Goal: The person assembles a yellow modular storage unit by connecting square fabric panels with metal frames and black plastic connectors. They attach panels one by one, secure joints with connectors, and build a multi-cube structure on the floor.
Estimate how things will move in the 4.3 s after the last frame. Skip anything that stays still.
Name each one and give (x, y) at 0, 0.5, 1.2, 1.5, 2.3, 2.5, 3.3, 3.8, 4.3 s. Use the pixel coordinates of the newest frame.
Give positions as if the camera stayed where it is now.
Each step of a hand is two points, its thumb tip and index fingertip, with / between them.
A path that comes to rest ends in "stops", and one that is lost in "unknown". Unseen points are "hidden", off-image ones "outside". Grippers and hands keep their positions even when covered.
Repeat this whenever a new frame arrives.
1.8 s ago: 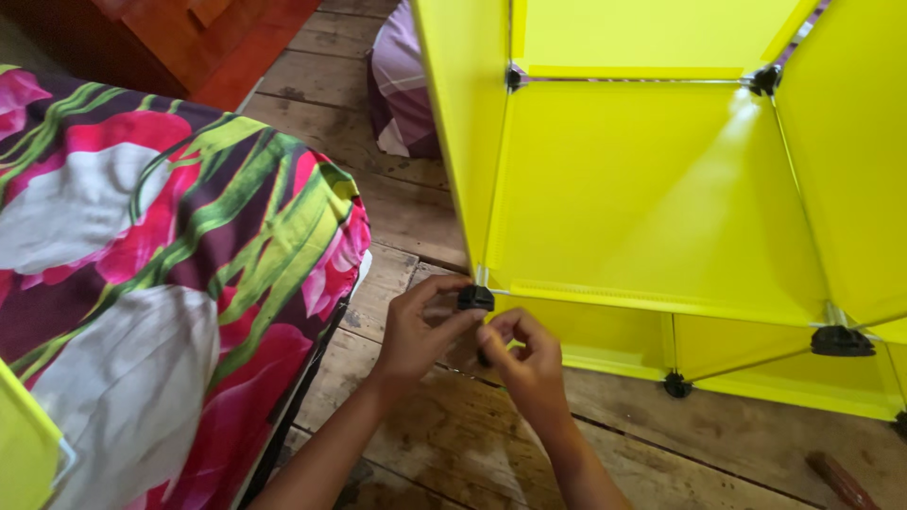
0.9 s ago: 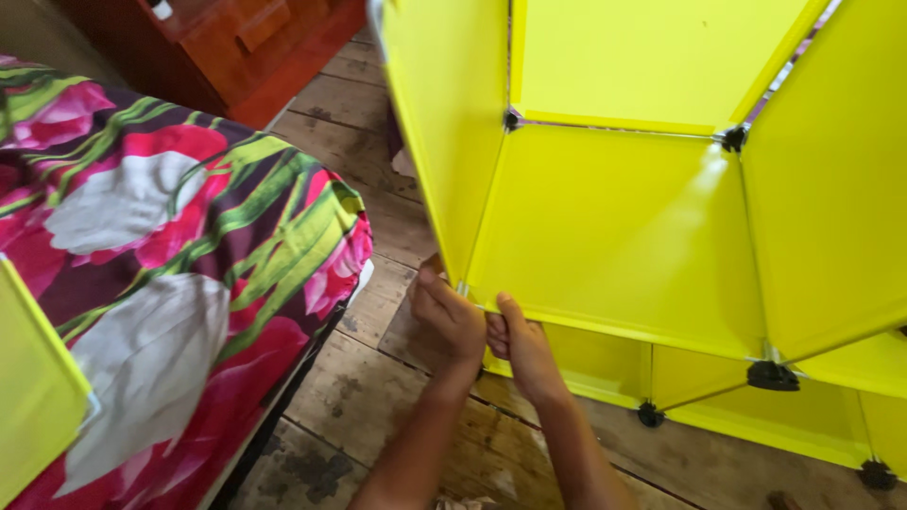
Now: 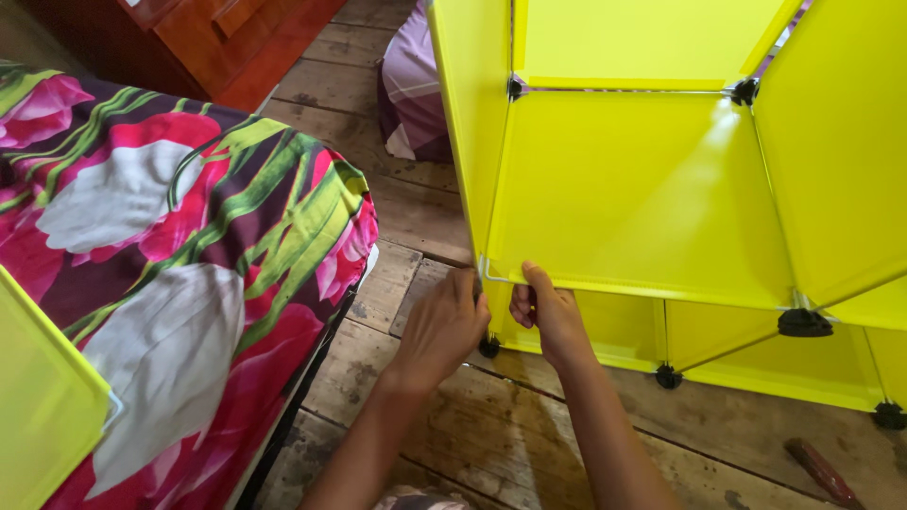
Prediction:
black plastic connector: (478, 288) (454, 304) (488, 301) (486, 297) (488, 294) (488, 292) (489, 285) (482, 282) (482, 284)
left hand: (490, 296)/(475, 278) (438, 307)/(457, 286) (482, 315)/(483, 282) (479, 308)/(481, 280) (480, 300)/(483, 279) (480, 297)/(485, 277) (478, 290)/(476, 262) (485, 290)/(485, 264) (489, 290)/(483, 266)
right hand: (533, 260)/(530, 294) (459, 346)/(481, 312) (494, 315)/(508, 298) (493, 308)/(506, 292) (497, 309)/(509, 290) (497, 307)/(510, 288) (531, 291)/(523, 283) (542, 268)/(514, 268) (541, 271)/(518, 266)

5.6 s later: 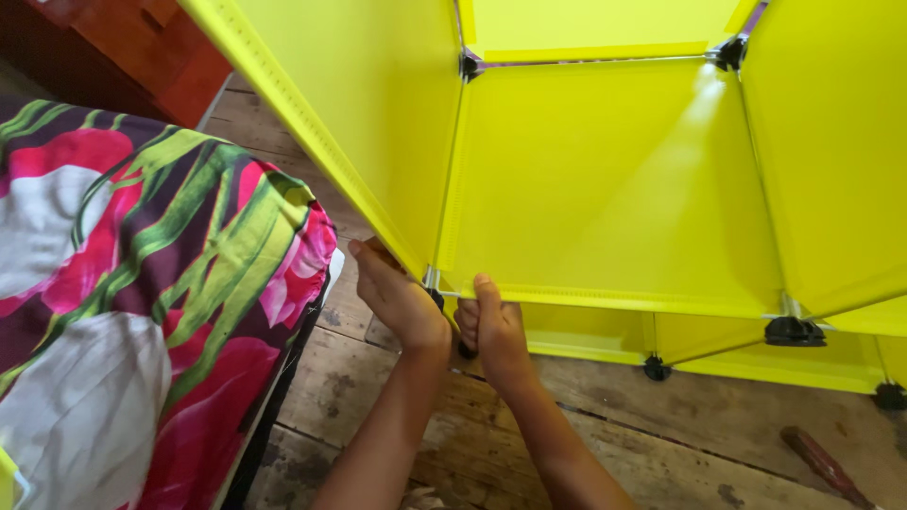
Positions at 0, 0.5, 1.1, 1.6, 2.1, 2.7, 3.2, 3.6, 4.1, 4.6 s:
black plastic connector: (434, 297) (436, 286) (440, 283) hidden hidden (381, 222) stops
yellow modular storage unit: (624, 191) (634, 183) (637, 177) (632, 187) (750, 176) (722, 167) (706, 200) (664, 177) (652, 171) (652, 171)
left hand: (352, 245)/(400, 247) (365, 238)/(404, 225) (354, 274)/(329, 242) (380, 246)/(352, 205) (406, 209)/(405, 184) (451, 321)/(436, 327) (439, 298)/(424, 312) (407, 269)/(397, 278) (439, 357)/(436, 355) (637, 457)/(650, 450)
right hand: (485, 275)/(486, 317) (484, 267)/(488, 311) (494, 271)/(494, 310) (483, 264)/(482, 306) (458, 272)/(474, 320) (790, 399)/(800, 413) outside outside (805, 442)/(805, 417) outside/(786, 487)

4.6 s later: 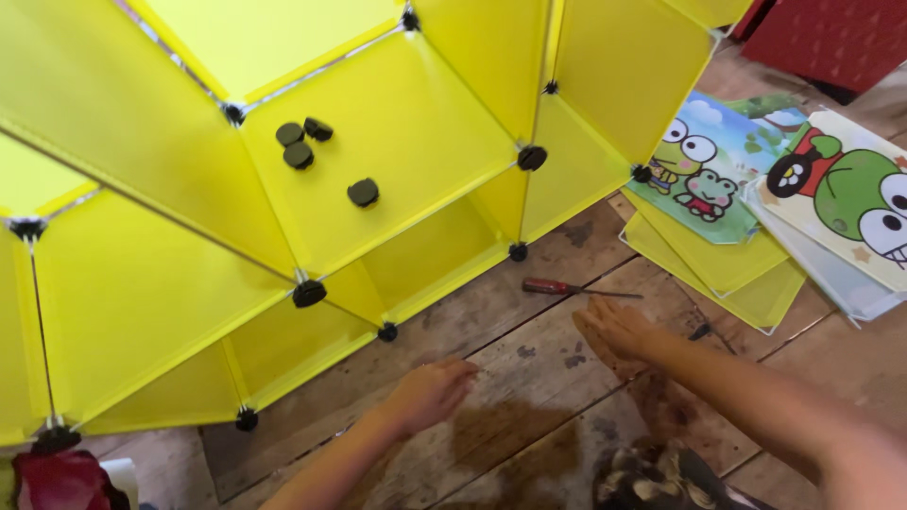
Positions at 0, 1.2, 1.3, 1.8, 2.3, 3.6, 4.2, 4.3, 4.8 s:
yellow square panel: (716, 255) (716, 255) (716, 255) (716, 255) (749, 246) (868, 255) outside outside outside
yellow square panel: (744, 297) (744, 297) (744, 297) (744, 297) (744, 297) (744, 297) (744, 297) (744, 297) (808, 348)
left hand: (467, 385)/(474, 372) (580, 354)/(583, 315) (583, 369)/(582, 326) (589, 373)/(597, 340) (534, 406)/(543, 372) (598, 354)/(601, 333) (593, 386)/(595, 366) (602, 421)/(605, 408) (616, 454)/(612, 444)
right hand: (602, 333)/(576, 310) (647, 325)/(639, 320) (665, 342)/(658, 336) (697, 363)/(700, 348) (691, 300)/(689, 329) (888, 335)/(891, 341) outside outside (774, 389)/(821, 333)

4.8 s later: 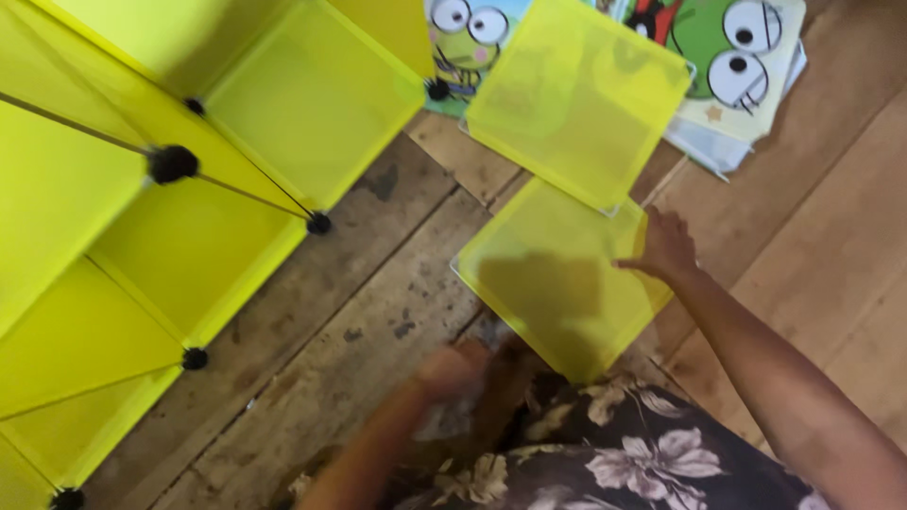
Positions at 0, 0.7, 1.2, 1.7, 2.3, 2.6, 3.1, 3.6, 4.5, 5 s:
red-handled screwdriver: hidden (443, 258) (464, 251) (560, 276) (681, 244) hidden hidden hidden hidden hidden
yellow square panel: (567, 280) (695, 321) (594, 137) stops
left hand: (482, 372)/(479, 363) (450, 273)/(441, 261) (467, 268)/(462, 245) (557, 319)/(555, 291) (513, 268)/(513, 250) (437, 254)/(437, 225) (55, 215)/outside (40, 154)/outside (89, 165)/outside (84, 155)/outside
right hand: (611, 269)/(648, 202) (762, 233)/(766, 261) (662, 310)/(665, 306) (544, 263)/(537, 268) (660, 236)/(689, 208) (566, 169)/(581, 114) (294, 293)/(254, 270) (301, 309)/(278, 291) (153, 208)/(53, 149) (163, 159)/(147, 149)

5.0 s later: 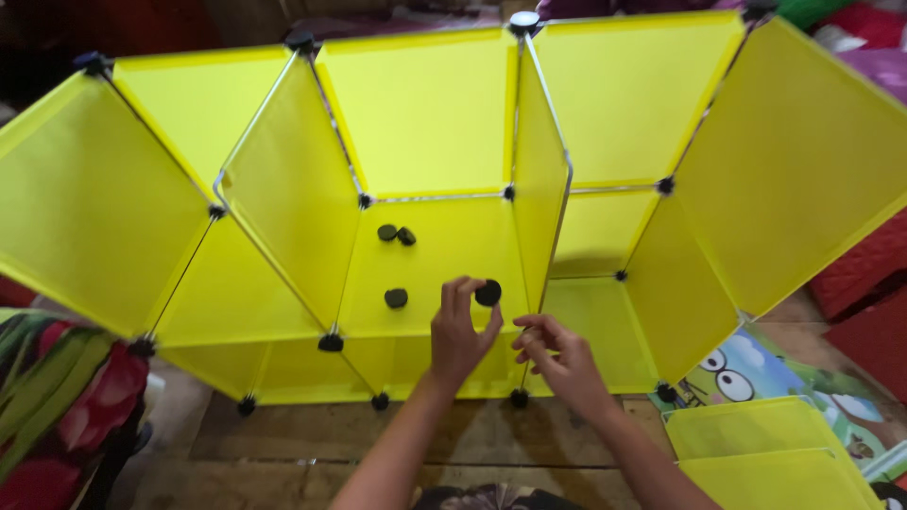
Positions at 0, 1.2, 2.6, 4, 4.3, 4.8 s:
yellow square panel: (772, 482) outside (246, 460) (269, 351) (266, 356) (189, 176)
black plastic connector: (488, 293) (462, 293) (462, 293) (489, 346) (454, 298) (388, 296)
left hand: (496, 308)/(477, 282) (578, 449)/(597, 438) outside (187, 423)/(213, 446) (189, 419)/(191, 437) (282, 334)/(287, 271)
right hand: (525, 338)/(517, 324) outside/(698, 468) outside (477, 352)/(500, 333) (449, 320)/(470, 296) (398, 311)/(413, 299)

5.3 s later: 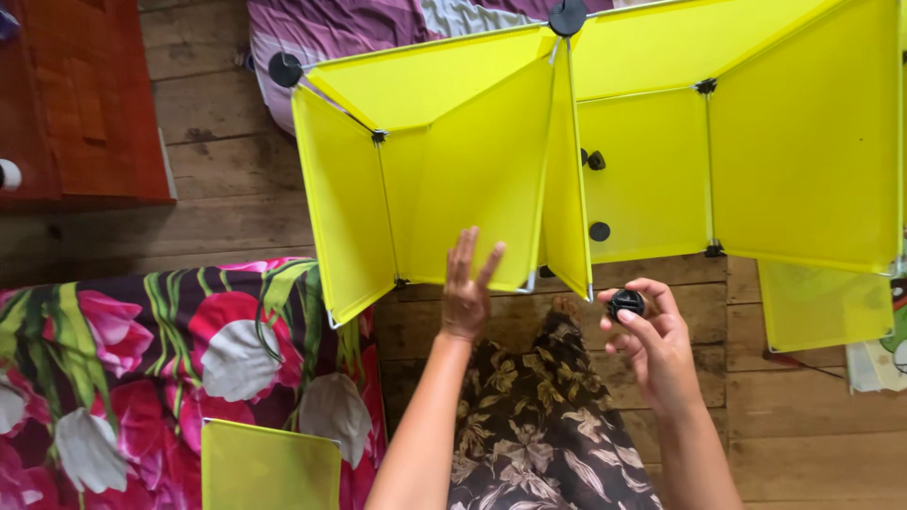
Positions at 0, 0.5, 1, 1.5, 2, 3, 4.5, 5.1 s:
yellow square panel: (485, 184) (467, 201) stops
black plastic connector: (625, 305) (638, 308) (638, 312) (630, 309) (600, 312) (595, 311) (579, 300) (579, 326)
left hand: (467, 271)/(502, 244) (479, 288)/(482, 237) (467, 278)/(463, 283) (479, 272)/(476, 258) (584, 320)/(586, 296) (588, 310)/(587, 291) (577, 300)/(576, 288) (568, 338)/(573, 327)
right hand: (625, 314)/(633, 288) (635, 314)/(644, 291) (635, 318)/(642, 294) (629, 322)/(640, 295) (587, 329)/(612, 297) (607, 314)/(600, 298) (589, 303)/(581, 289) (585, 339)/(593, 326)

